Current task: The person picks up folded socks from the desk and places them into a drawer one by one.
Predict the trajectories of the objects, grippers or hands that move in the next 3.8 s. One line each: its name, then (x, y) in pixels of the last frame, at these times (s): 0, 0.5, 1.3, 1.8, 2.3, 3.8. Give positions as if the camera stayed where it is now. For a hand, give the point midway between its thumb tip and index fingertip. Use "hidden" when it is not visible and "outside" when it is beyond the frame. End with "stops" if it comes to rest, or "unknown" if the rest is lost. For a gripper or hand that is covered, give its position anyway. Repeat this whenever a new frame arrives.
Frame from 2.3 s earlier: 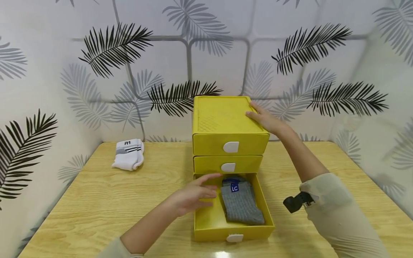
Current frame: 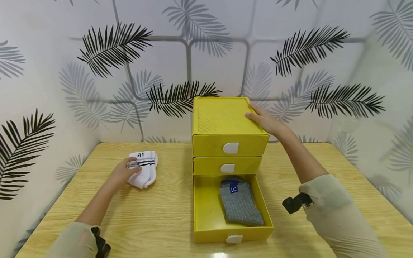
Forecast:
white folded socks with black stripes: (143, 169) (143, 170) (148, 171) (149, 171) (157, 178) (217, 199)
left hand: (147, 163) (146, 165) (149, 165) (150, 165) (156, 171) (210, 188)

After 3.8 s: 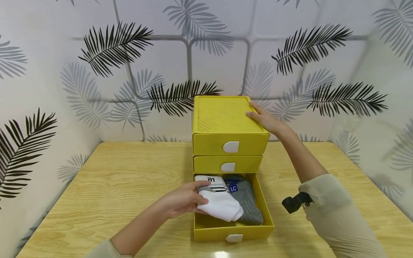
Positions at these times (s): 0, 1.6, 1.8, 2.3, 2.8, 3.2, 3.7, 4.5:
left hand: (211, 187) (240, 235) (240, 230) (238, 224) unknown

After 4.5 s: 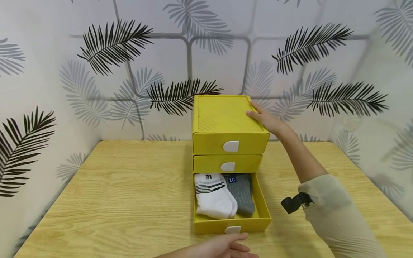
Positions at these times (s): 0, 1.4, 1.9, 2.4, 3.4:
gray folded socks: (241, 193) (240, 186) (238, 181) (238, 175) hidden
white folded socks with black stripes: (215, 196) (214, 188) (213, 182) (213, 176) hidden
yellow drawer with white handle: (230, 204) (228, 196) (227, 190) (225, 183) (224, 174)

